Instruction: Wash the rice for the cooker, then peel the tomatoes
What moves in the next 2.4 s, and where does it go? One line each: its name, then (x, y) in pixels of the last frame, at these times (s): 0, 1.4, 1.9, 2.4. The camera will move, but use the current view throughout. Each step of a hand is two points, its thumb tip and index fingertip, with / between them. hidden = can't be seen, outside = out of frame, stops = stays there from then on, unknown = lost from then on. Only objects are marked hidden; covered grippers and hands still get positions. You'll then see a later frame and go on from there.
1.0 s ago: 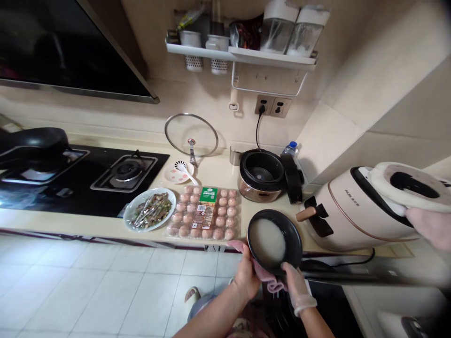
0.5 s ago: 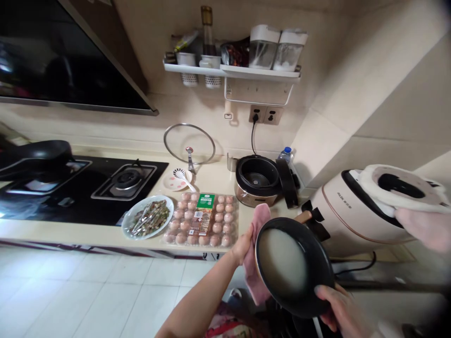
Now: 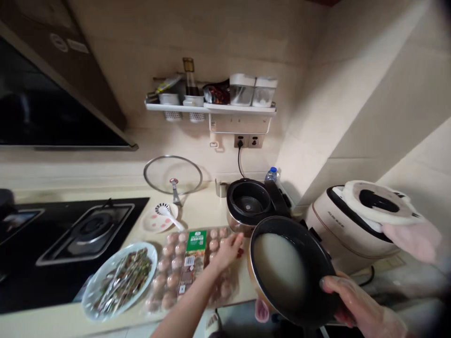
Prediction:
black inner rice pot: (292, 270) (251, 197) (252, 196) (250, 200)
black rice cooker lid: (278, 199) (282, 208) (284, 208) (277, 193)
left hand: (247, 233)/(249, 235) (236, 192)/(238, 186) (235, 194)/(238, 187) (237, 191)/(234, 186)
right hand: (323, 277)/(327, 292) (285, 186)/(284, 189) (283, 191)/(280, 194) (282, 176)/(280, 178)

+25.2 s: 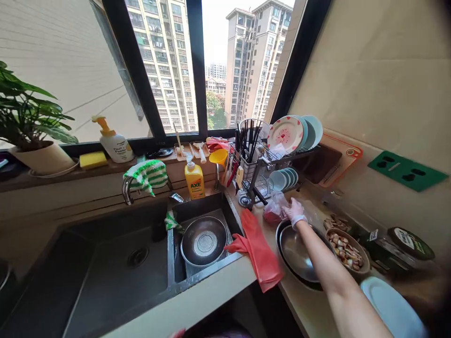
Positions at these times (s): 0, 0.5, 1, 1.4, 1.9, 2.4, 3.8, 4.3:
thin plastic bag with red contents: (276, 207) (277, 207) (240, 218) (194, 231) (142, 295) (147, 276) (198, 238) (197, 243)
right hand: (284, 208)/(286, 202) (289, 198)/(289, 200) unknown

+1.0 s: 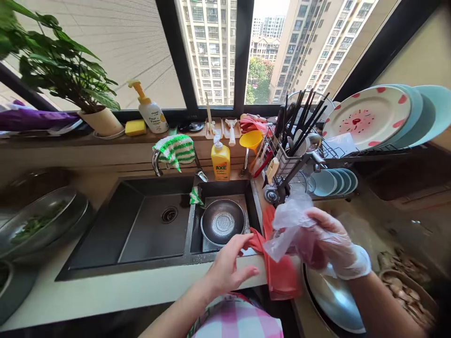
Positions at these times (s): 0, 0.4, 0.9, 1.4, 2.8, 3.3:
thin plastic bag with red contents: (262, 223) (206, 226) (156, 265) (160, 252) (214, 223) (212, 230)
left hand: (256, 272)/(255, 240) (188, 233)/(194, 236) (124, 272)/(130, 274) (140, 262)/(143, 266) (215, 208)/(213, 213) (222, 215)/(216, 219)

